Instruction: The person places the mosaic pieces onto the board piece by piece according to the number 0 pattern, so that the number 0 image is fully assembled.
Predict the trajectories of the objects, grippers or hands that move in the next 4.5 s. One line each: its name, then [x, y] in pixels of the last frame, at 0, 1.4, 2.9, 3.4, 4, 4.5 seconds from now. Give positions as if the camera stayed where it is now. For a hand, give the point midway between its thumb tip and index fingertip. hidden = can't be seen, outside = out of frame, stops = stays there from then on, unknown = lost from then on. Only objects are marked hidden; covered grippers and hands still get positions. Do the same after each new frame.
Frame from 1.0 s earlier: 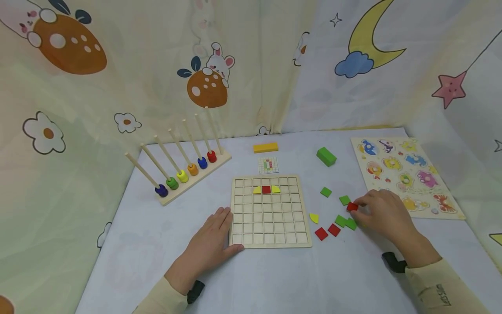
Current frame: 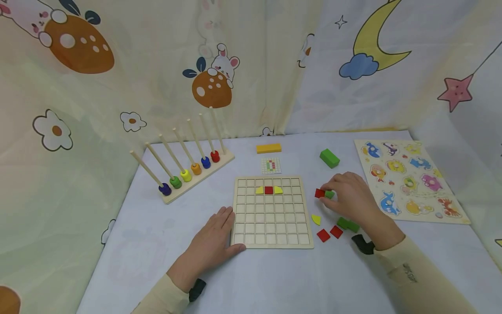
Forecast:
red square tile: [320, 193] [280, 194] stops
right hand: [324, 197] [282, 197] [282, 199] [285, 198] [288, 196] [301, 187]

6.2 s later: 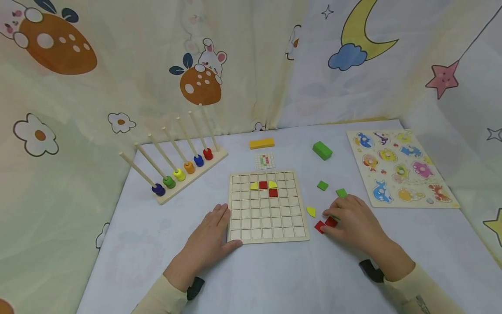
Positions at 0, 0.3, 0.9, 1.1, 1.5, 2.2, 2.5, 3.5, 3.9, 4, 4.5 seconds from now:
red square tile: [320, 227] [321, 226] [319, 226] [320, 225] [322, 219] [311, 203] [301, 196] [280, 193] [275, 198] stops
right hand: [327, 225] [325, 230] [326, 230] [326, 229] [327, 224] [317, 207] [307, 200] [284, 195] [279, 200] stops

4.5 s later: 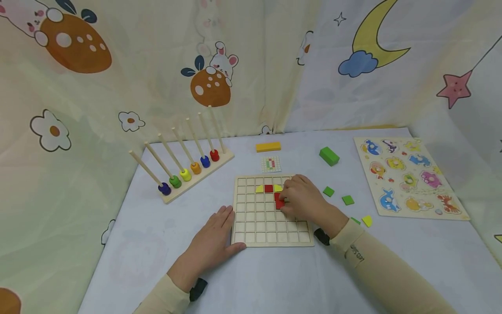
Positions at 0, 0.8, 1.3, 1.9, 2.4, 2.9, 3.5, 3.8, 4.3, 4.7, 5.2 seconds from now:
right hand: [284, 205] [284, 206] [283, 206] [286, 204] [286, 206] [290, 204] [308, 191] [321, 192] [333, 199] [340, 216] [341, 229]

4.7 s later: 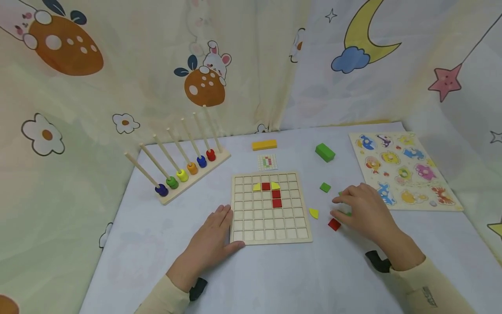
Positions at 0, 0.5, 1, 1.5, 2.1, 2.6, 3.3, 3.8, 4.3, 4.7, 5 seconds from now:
red square tile: [335, 224] [334, 223] [334, 223] [333, 224] [329, 212] [307, 202] [288, 201] [279, 206] [278, 210] stops
right hand: [336, 211] [338, 224] [340, 229] [339, 230] [335, 219] [313, 207] [293, 205] [285, 208] [283, 211] stops

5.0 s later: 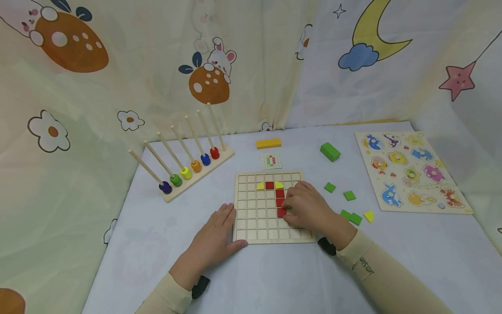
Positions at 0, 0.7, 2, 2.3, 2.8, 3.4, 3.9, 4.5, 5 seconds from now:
right hand: [287, 213] [287, 213] [298, 206] [309, 202] [326, 199] [355, 198] [372, 206] [375, 218] [373, 220]

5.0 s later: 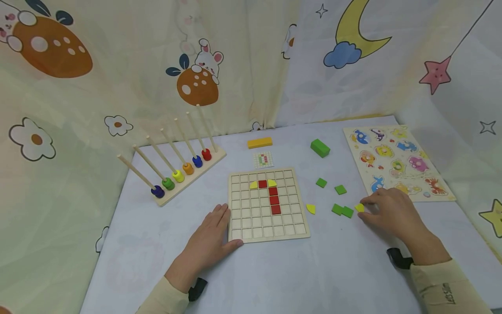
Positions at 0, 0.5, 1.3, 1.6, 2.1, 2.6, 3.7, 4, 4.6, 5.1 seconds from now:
yellow quarter-circle tile: [359, 208] [359, 208] [359, 204] [347, 202] [327, 196] [305, 200] [279, 215] stops
right hand: [364, 212] [364, 213] [363, 210] [351, 206] [332, 200] [308, 204] [282, 218] [281, 219] stops

